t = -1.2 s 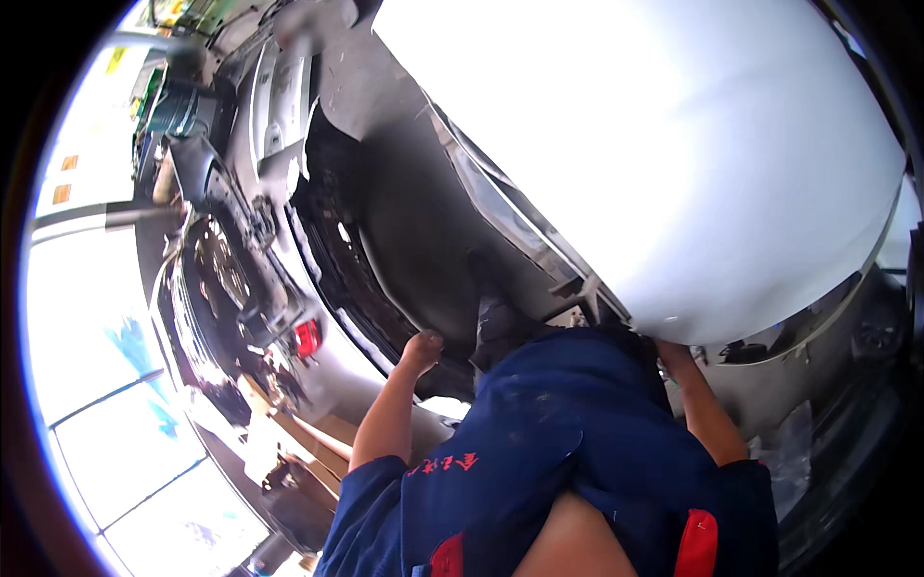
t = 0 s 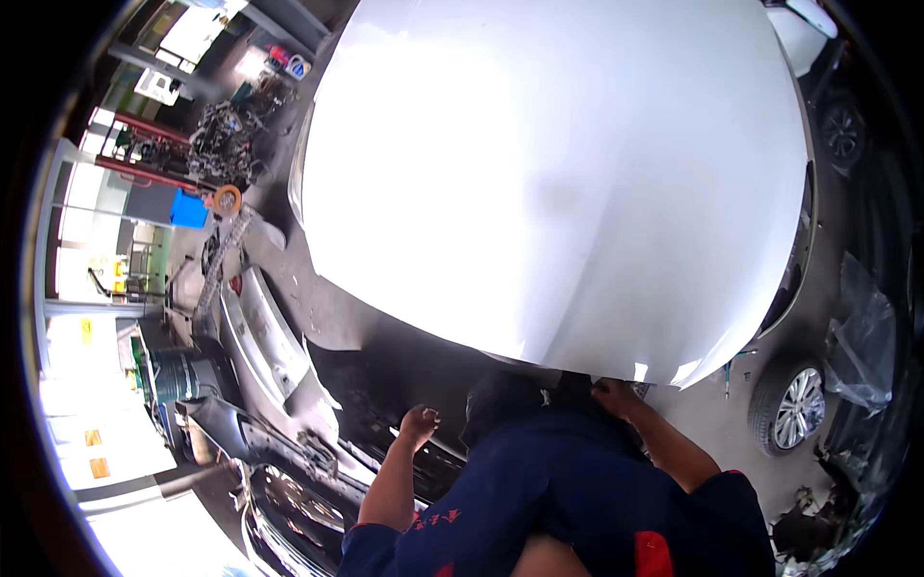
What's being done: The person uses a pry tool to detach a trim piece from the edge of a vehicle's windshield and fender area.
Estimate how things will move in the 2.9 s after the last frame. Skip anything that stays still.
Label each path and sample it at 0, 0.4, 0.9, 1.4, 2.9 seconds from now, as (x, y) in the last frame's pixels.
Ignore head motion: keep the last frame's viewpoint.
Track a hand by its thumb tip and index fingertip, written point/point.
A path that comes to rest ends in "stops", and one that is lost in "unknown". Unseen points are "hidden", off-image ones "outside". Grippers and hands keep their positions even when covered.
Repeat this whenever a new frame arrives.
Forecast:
white car hood: (556, 166) (556, 166) (556, 166) (556, 166) (531, 174)
left hand: (435, 408)/(440, 411) (439, 337)/(451, 342) (425, 298)/(443, 304) (417, 344)/(425, 347) (398, 305)/(422, 286)
right hand: (593, 392)/(597, 387) (593, 381)/(596, 374) (572, 372)/(571, 366) (582, 412)/(580, 409) (608, 360)/(597, 343)

